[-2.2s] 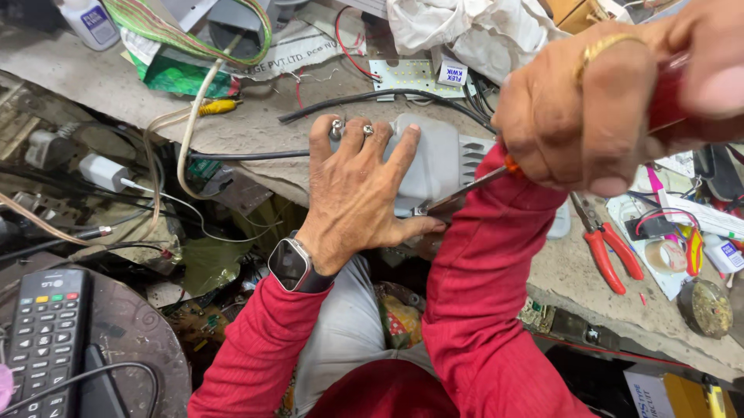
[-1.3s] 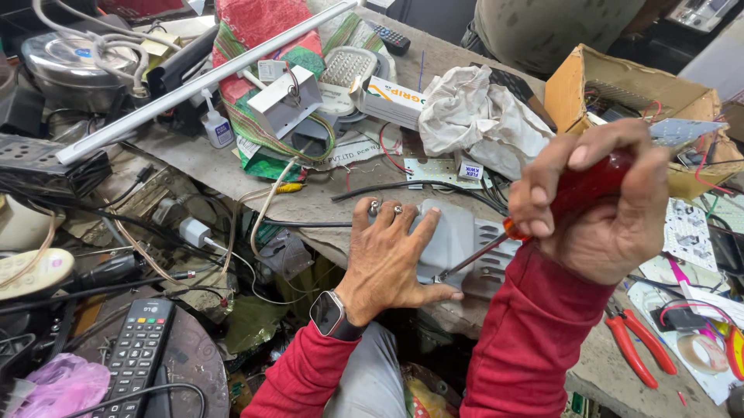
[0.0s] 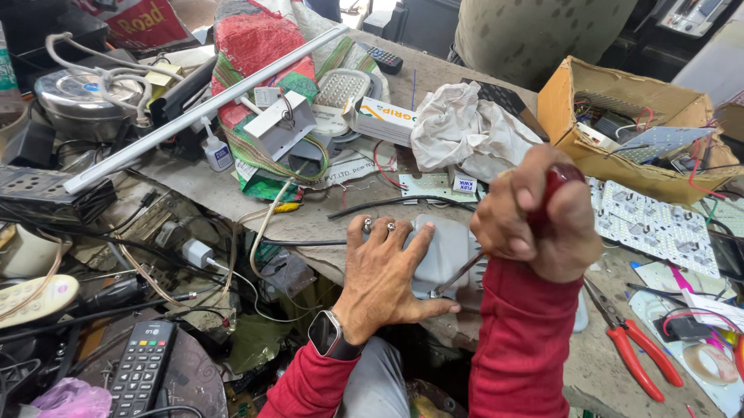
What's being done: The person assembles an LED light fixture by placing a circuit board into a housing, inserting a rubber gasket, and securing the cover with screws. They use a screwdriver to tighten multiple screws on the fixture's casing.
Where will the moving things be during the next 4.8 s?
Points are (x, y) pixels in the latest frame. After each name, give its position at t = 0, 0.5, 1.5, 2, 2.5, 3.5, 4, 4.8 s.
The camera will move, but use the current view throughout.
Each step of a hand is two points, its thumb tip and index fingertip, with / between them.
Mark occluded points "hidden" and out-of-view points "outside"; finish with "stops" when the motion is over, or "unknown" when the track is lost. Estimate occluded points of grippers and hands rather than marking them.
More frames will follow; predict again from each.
red-handled screwdriver: (511, 232) (488, 214) (743, 306) (725, 304) stops
small metal clip: hidden hidden hidden hidden (555, 237) (557, 357) (542, 336) (544, 338)
left hand: (458, 314)/(427, 224) (455, 310)/(424, 223) (443, 314)/(433, 234) (444, 315)/(432, 237) (440, 309)/(427, 238) (494, 348)/(498, 262) (501, 332)/(506, 257) (527, 348)/(508, 266)
right hand: (579, 177)/(530, 195) (476, 224)/(473, 209) (711, 306)/(726, 295) (508, 212)/(504, 204) (562, 255)/(562, 252) (576, 367)/(575, 353) (555, 339)/(550, 329) (558, 346)/(556, 331)

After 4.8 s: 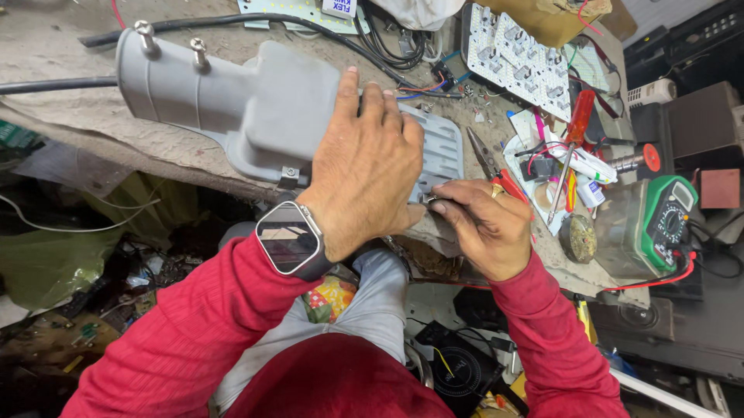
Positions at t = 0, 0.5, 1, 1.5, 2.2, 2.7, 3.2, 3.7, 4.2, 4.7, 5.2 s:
red-handled screwdriver: (574, 139) (574, 139) (600, 143) (581, 130) (546, 119) (560, 122) (548, 149) (560, 147) (595, 126) (590, 118) (598, 112)
left hand: (411, 213)/(392, 117) (419, 217)/(401, 113) (426, 208)/(395, 118) (423, 214)/(394, 122) (427, 216)/(397, 124) (428, 218)/(399, 129) (420, 215)/(391, 121) (424, 214)/(402, 123) (430, 204)/(428, 184) (425, 208)/(416, 189) (421, 201)/(411, 180)
right hand: (441, 205)/(442, 190) (584, 146)/(592, 145) (602, 162)/(598, 157) (504, 161)/(512, 149) (471, 177)/(469, 161) (484, 165)/(485, 154) (478, 182)/(474, 165) (488, 185)/(482, 169) (569, 145)/(656, 53) (623, 120)/(697, 24) (650, 108)/outside

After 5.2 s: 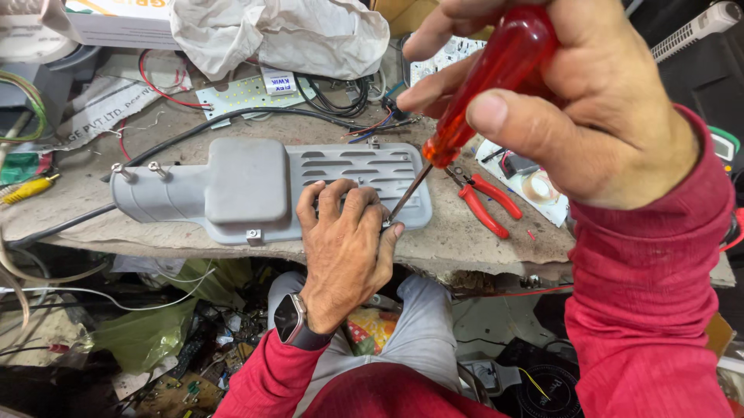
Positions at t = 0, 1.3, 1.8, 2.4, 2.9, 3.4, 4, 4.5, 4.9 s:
red-handled screwdriver: (456, 130) (438, 293) (448, 289) (593, 178) (533, 149) (497, 160) (468, 126) (483, 94) (487, 176)
left hand: (398, 229)/(382, 212) (403, 235)/(400, 185) (403, 239)/(396, 186) (405, 234)/(390, 188) (404, 235)/(386, 186) (408, 243)/(390, 192) (399, 232)/(388, 222) stops
right hand: (480, 120)/(463, 5) (434, 309)/(446, 264) (450, 301)/(453, 258) (548, 182)/(578, 162) (475, 165)/(505, 143) (440, 200)/(452, 169) (424, 186)/(430, 166) (475, 295)/(603, 244) (555, 161)/(591, 138)

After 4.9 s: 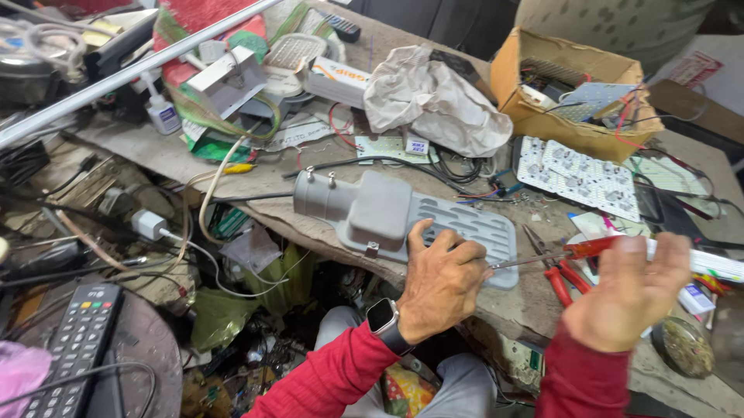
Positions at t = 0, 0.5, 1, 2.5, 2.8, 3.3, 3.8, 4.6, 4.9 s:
red-handled screwdriver: (578, 251) (552, 237) (607, 218) (568, 202) (565, 192) (594, 217) (580, 204) (592, 203) (591, 201)
left hand: (486, 276)/(480, 272) (481, 271)/(478, 268) (487, 277)/(482, 273) (487, 279)/(476, 263) (494, 279)/(479, 251) (489, 288)/(475, 208) stops
right hand: (643, 252)/(680, 244) (572, 266)/(552, 251) (702, 210)/(644, 190) (689, 114)/(597, 139) (620, 157)/(577, 149) (589, 216)/(673, 179) (595, 206)/(674, 135) (629, 182)/(662, 100) (622, 193)/(672, 120)

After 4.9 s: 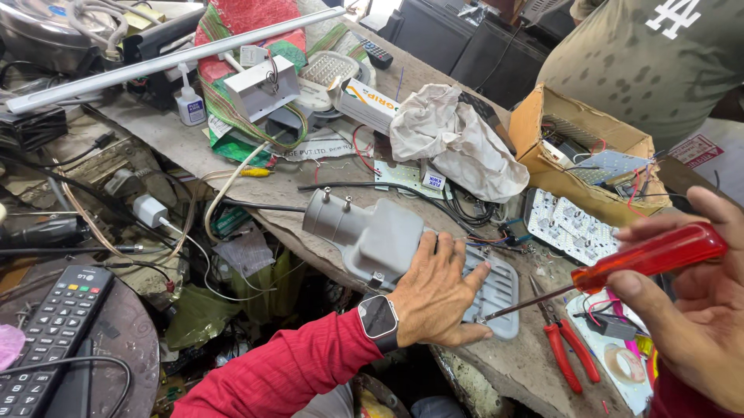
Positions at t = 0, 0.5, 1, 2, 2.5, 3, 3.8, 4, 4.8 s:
red-handled screwdriver: (595, 276) (594, 281) (589, 284) (586, 275) (591, 294) (593, 306) (578, 274) (584, 296) (589, 280)
left hand: (484, 337)/(479, 259) (487, 338)/(480, 258) (490, 338)/(482, 258) (493, 355)/(478, 241) (497, 351)/(477, 260) (496, 353)/(480, 259) (493, 349)/(472, 256) (490, 356)/(473, 262) (498, 358)/(483, 260)
right hand: (629, 275)/(690, 213) (622, 260)/(664, 186) (624, 278)/(647, 223) (727, 230)/(664, 231) (704, 257)/(670, 250) (707, 282)/(679, 262) (678, 262)/(651, 263) (686, 246)/(647, 266) (721, 239)/(653, 245)

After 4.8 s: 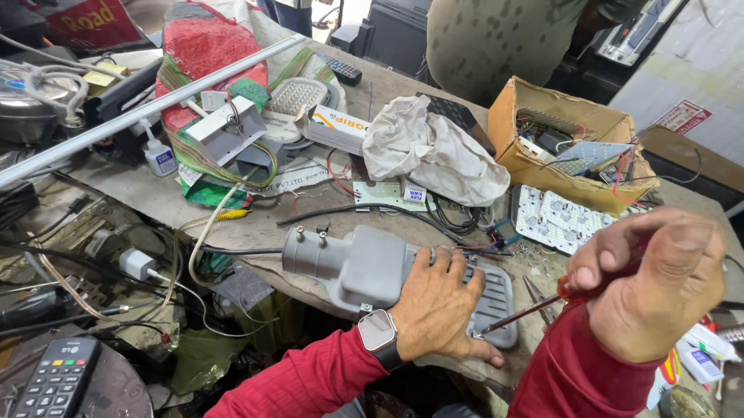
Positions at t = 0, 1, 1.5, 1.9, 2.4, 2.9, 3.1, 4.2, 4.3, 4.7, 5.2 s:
red-handled screwdriver: (572, 287) (549, 276) (552, 273) (569, 280) (583, 297) (567, 286) (574, 290) (672, 288) outside (695, 294) (651, 315)
left hand: (498, 367)/(472, 267) (493, 361)/(472, 268) (492, 359)/(467, 265) (501, 361)/(474, 267) (502, 366)/(474, 271) (499, 368)/(473, 272) (501, 371)/(478, 275) (503, 361)/(484, 267) (503, 358)/(484, 265) (506, 348)/(500, 285) (391, 365)/(391, 360)
right hand: (694, 236)/(632, 244) (659, 222)/(603, 236) (658, 243)/(601, 244) (675, 237)/(616, 250) (694, 228)/(642, 250) (656, 256)/(607, 252) (662, 239)/(586, 248) (743, 277)/(708, 266) outside (653, 287)/(640, 274) (541, 277)/(542, 252)

